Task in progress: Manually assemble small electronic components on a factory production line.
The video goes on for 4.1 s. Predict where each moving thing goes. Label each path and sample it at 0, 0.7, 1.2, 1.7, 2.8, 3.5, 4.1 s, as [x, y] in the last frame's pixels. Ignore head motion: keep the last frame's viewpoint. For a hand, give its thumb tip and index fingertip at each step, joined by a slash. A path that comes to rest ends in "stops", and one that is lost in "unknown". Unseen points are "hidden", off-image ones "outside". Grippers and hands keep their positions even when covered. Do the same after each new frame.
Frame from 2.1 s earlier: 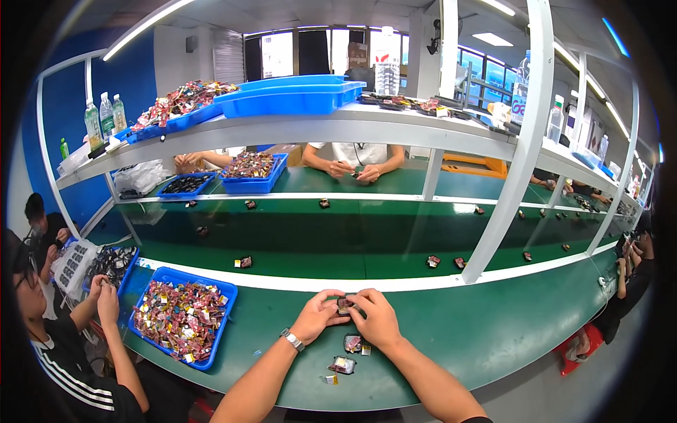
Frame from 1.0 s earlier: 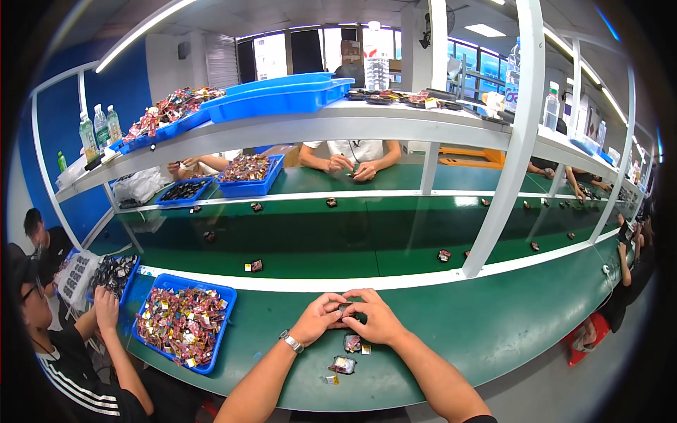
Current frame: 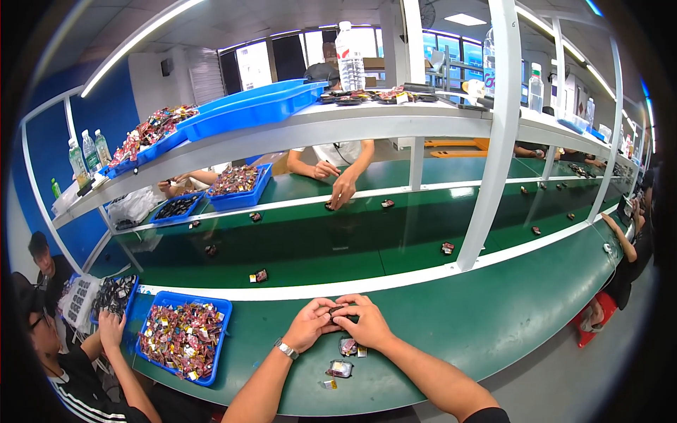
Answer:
small black electronic module with red circuit board: [336, 314] [346, 310] [345, 305] [331, 309] [336, 314] [340, 314] [377, 260]
left hand: [331, 314]/[334, 306] [326, 313]/[326, 305] [327, 310]/[328, 301] [328, 310]/[331, 300] [331, 310]/[332, 303] [333, 313]/[332, 303] [306, 299]/[301, 311]
right hand: [339, 319]/[335, 314] [337, 320]/[332, 312] [338, 316]/[333, 307] [339, 313]/[337, 307] [341, 311]/[340, 301] [340, 310]/[340, 302] [394, 249]/[398, 244]

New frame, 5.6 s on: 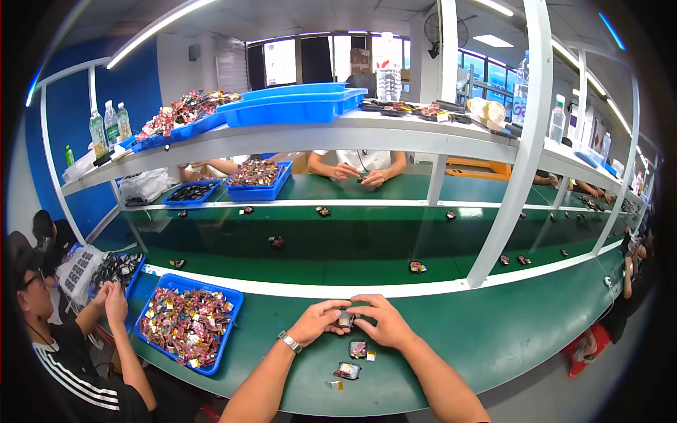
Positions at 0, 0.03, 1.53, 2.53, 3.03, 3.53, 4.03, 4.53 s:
right hand: [358, 323]/[351, 309] [358, 324]/[352, 311] [348, 323]/[345, 318] [346, 322]/[342, 315] [347, 320]/[344, 313] stops

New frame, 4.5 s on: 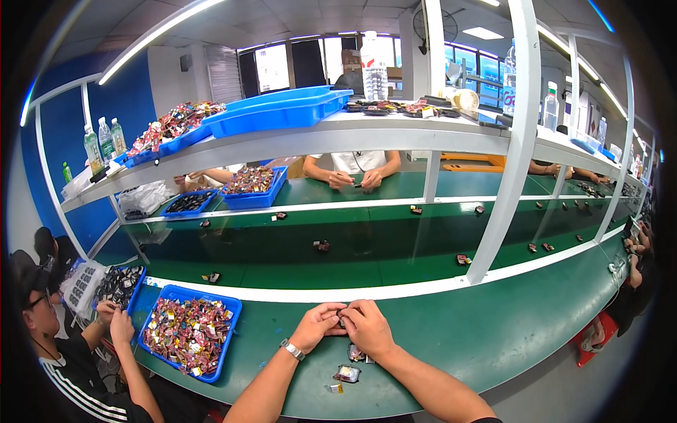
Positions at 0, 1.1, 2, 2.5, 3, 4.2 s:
small black electronic module with red circuit board: [342, 318] [384, 270] [431, 265] stops
small black electronic module with red circuit board: [322, 246] [322, 246] [371, 276] [367, 335] [375, 310] [351, 311]
left hand: [338, 316]/[345, 308] [331, 306]/[333, 306] [314, 300]/[317, 301] [310, 301]/[319, 308] [328, 311]/[332, 302] [334, 320]/[340, 309]
right hand: [346, 318]/[345, 313] [391, 265]/[393, 263] [337, 282]/[343, 261] [334, 333]/[327, 302] [341, 317]/[337, 306] [343, 325]/[343, 322]

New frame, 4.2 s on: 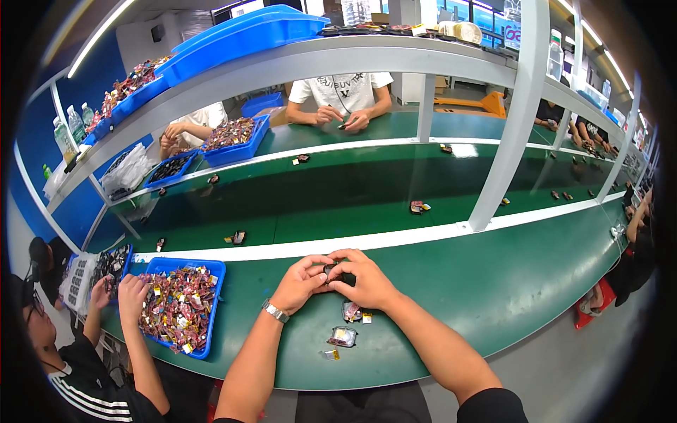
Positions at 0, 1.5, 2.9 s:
small black electronic module with red circuit board: [333, 273] [319, 272] [328, 270]
right hand: [335, 281]/[335, 278] [325, 280]/[320, 271] [336, 273]/[334, 267]

